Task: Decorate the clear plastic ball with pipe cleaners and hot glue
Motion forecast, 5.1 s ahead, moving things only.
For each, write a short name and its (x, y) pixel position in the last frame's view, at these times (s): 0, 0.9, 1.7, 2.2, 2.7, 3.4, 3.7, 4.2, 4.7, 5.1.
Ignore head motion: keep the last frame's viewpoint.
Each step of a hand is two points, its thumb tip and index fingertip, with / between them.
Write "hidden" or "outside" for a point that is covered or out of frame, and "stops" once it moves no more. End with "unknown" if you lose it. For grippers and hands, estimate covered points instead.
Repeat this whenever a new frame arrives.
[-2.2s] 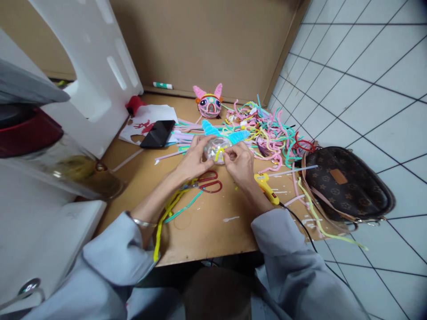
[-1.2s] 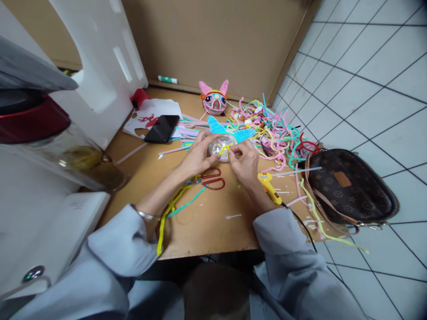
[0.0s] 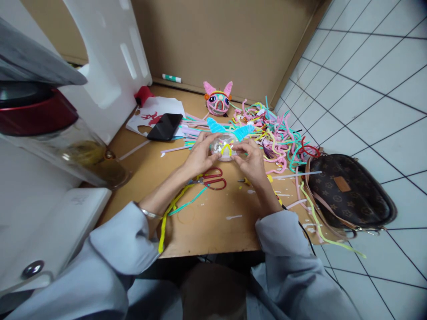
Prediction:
left hand: (220, 155)/(223, 136) (223, 155)/(224, 137) (228, 160)/(226, 137) (224, 154)/(225, 136) (224, 153)/(224, 136) (225, 154)/(226, 136) (224, 155)/(225, 137) (225, 156)/(226, 137) (228, 155)/(225, 140) (230, 157)/(226, 141)
right hand: (229, 153)/(230, 151) (234, 153)/(233, 155) (233, 152)/(232, 155) (234, 154)/(233, 155) (236, 154)/(224, 143) stops

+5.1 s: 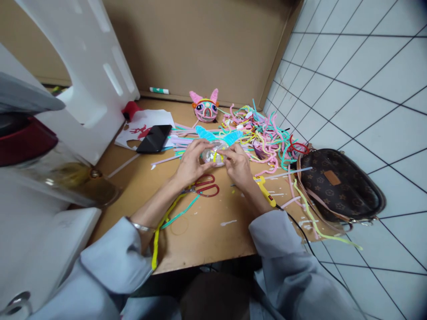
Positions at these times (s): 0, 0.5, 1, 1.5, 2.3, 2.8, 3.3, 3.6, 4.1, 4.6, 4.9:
right hand: (227, 161)/(213, 152) (226, 161)/(213, 153) (227, 162)/(214, 153) (228, 162)/(219, 158) (225, 159)/(217, 156) (225, 158)/(225, 151) unknown

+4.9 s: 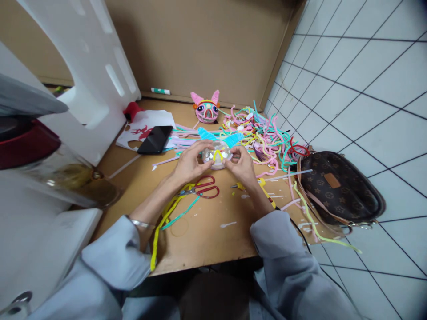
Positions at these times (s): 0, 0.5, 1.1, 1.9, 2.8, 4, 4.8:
right hand: (223, 161)/(230, 153) (223, 161)/(230, 152) (223, 160)/(229, 156) (223, 161)/(229, 157) (223, 160)/(227, 157) (224, 161)/(228, 158) (223, 160)/(221, 156)

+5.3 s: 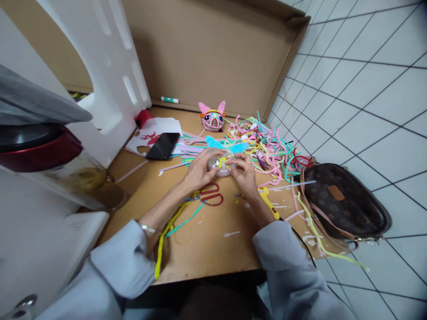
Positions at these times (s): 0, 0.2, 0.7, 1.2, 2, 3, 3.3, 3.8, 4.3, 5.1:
left hand: (222, 168)/(225, 156) (222, 167)/(223, 159) (222, 168)/(224, 159) (221, 167)/(224, 159) (222, 168)/(225, 159) (221, 169)/(224, 158) (220, 170)/(219, 155) (218, 170)/(215, 155) (220, 171)/(213, 155) (218, 173)/(213, 158)
right hand: (228, 168)/(225, 164) (228, 168)/(225, 164) (228, 168)/(225, 164) (227, 169)/(226, 163) (229, 168)/(225, 163) (230, 162)/(240, 157) (229, 162)/(241, 158) (229, 163)/(241, 159) (229, 164)/(241, 160) (228, 166)/(238, 163)

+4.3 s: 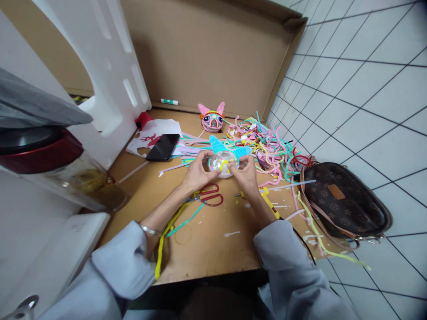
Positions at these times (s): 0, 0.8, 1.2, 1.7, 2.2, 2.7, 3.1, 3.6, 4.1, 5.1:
yellow hot glue gun: (264, 194) (264, 194) (264, 194) (264, 194) (264, 194) (264, 194) (264, 194) (260, 196) (265, 159) (254, 159)
left hand: (220, 171)/(213, 156) (218, 173)/(212, 159) (217, 172)/(212, 159) (218, 174)/(214, 161) (220, 172)/(220, 169) stops
right hand: (229, 164)/(241, 160) (227, 167)/(238, 164) (230, 161)/(237, 164) (227, 164)/(238, 163) (227, 164)/(238, 163) (228, 163)/(238, 163) (257, 182)/(260, 179) (258, 202)/(263, 200) (258, 167)/(266, 165) (251, 167)/(256, 164)

